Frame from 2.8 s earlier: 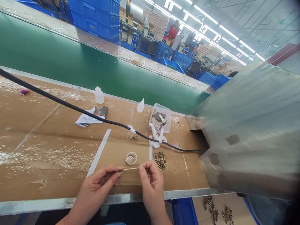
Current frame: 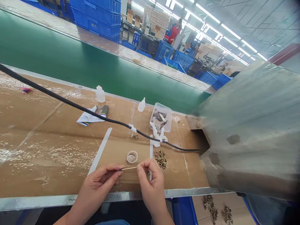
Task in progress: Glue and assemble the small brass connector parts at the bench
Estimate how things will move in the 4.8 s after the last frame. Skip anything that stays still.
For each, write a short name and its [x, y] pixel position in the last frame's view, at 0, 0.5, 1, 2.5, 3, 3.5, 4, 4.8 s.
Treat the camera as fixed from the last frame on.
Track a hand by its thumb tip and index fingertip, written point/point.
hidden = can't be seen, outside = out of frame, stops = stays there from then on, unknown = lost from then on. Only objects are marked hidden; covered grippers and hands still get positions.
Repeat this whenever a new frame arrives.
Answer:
thin wooden toothpick: [130, 168] [128, 171] [129, 172] [136, 160] [134, 168] [128, 170] stops
right hand: [142, 167]/[139, 173] [140, 172]/[137, 177] [140, 173]/[136, 178] [142, 162]/[139, 163] [145, 169]/[142, 175] [138, 169]/[136, 174] stops

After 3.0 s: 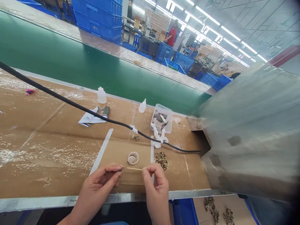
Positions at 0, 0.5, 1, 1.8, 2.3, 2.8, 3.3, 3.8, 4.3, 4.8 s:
thin wooden toothpick: [135, 169] [130, 171] [129, 172] [130, 171] [135, 165] [137, 160] [130, 170] [129, 171] stops
right hand: [146, 170]/[143, 176] [140, 170]/[137, 175] [140, 170]/[138, 176] [141, 170]/[138, 177] [146, 167]/[143, 171] [143, 163]/[140, 163] [142, 168]/[140, 172] [141, 168]/[139, 172] [142, 170]/[140, 174] [142, 172]/[139, 178]

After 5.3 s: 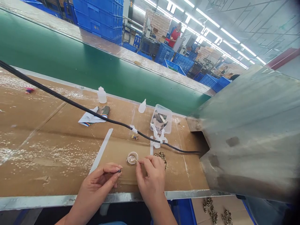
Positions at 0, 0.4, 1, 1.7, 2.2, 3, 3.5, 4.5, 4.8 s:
thin wooden toothpick: [135, 161] [138, 163] [128, 171] [127, 171] [129, 170] [134, 160] stops
small blue connector insert: [119, 171] [119, 170] [118, 170] [118, 170] [119, 171] [121, 171] [122, 171] [125, 176] [125, 177]
small brass connector: [148, 173] [148, 173] [148, 173] [148, 173] [148, 173] [148, 173] [148, 172] [139, 166] [139, 166]
left hand: [119, 174]/[117, 173] [120, 173]/[117, 172] [119, 173]/[117, 172] [119, 173]/[117, 172] [120, 173]/[118, 172] [121, 174]/[120, 171] [123, 176]/[121, 172] [127, 180]/[127, 177] [126, 180]/[126, 178]
right hand: [140, 164]/[137, 164] [146, 165]/[143, 169] [139, 170]/[136, 176] [137, 171]/[135, 176] [141, 168]/[138, 175] [156, 171]/[154, 173] [151, 173]/[149, 174] [150, 170]/[147, 171] [141, 168]/[137, 164]

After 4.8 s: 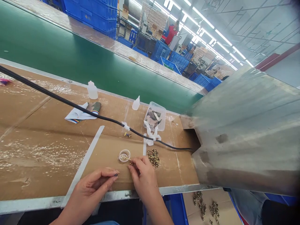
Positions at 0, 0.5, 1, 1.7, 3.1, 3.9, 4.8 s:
small blue connector insert: [116, 175] [116, 175] [116, 175] [117, 177] [119, 180] stops
small brass connector: [131, 164] [133, 167] [140, 168] [127, 176] [122, 180] stops
left hand: [117, 178]/[117, 176] [117, 179]/[118, 176] [116, 180]/[116, 177] [114, 181]/[115, 177] [116, 183]/[119, 182] [117, 183]/[120, 183] [117, 184]/[121, 186]
right hand: [133, 166]/[129, 162] [138, 169]/[132, 168] [141, 169]/[138, 167] [129, 178]/[125, 175] [124, 180]/[125, 181] [126, 180]/[123, 182] [125, 182]/[123, 185]

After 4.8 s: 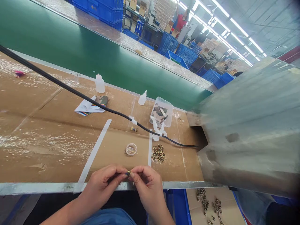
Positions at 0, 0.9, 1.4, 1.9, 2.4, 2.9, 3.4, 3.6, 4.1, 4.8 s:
left hand: [124, 175]/[128, 177] [126, 174]/[128, 168] [129, 170]/[125, 178] [128, 171]/[125, 180] [126, 174]/[123, 186] [126, 174]/[123, 187] [125, 176]/[128, 181] [125, 177]/[129, 178] stops

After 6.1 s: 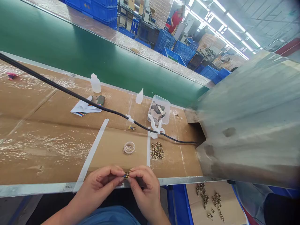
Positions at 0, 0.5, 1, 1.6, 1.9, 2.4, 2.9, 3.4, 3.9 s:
small blue connector insert: [124, 176] [124, 176] [124, 179] [125, 182] [124, 182] [124, 182] [123, 183] [124, 182] [126, 177]
small brass connector: [127, 176] [127, 175] [127, 179] [127, 182] [126, 182] [126, 182] [126, 183] [126, 181] [128, 177]
left hand: [123, 178]/[123, 177] [123, 178]/[126, 176] [122, 181]/[125, 181] [122, 182]/[124, 186] [122, 181]/[123, 187] [121, 181]/[124, 186] [120, 182]/[123, 186] [121, 182]/[125, 184] [123, 179]/[128, 177]
right hand: [131, 179]/[128, 178] [131, 179]/[128, 178] [132, 180]/[127, 181] [132, 183]/[126, 185] [132, 182]/[125, 185] [131, 184]/[126, 185] [130, 182]/[125, 185] [131, 181]/[127, 183] [132, 178]/[128, 179]

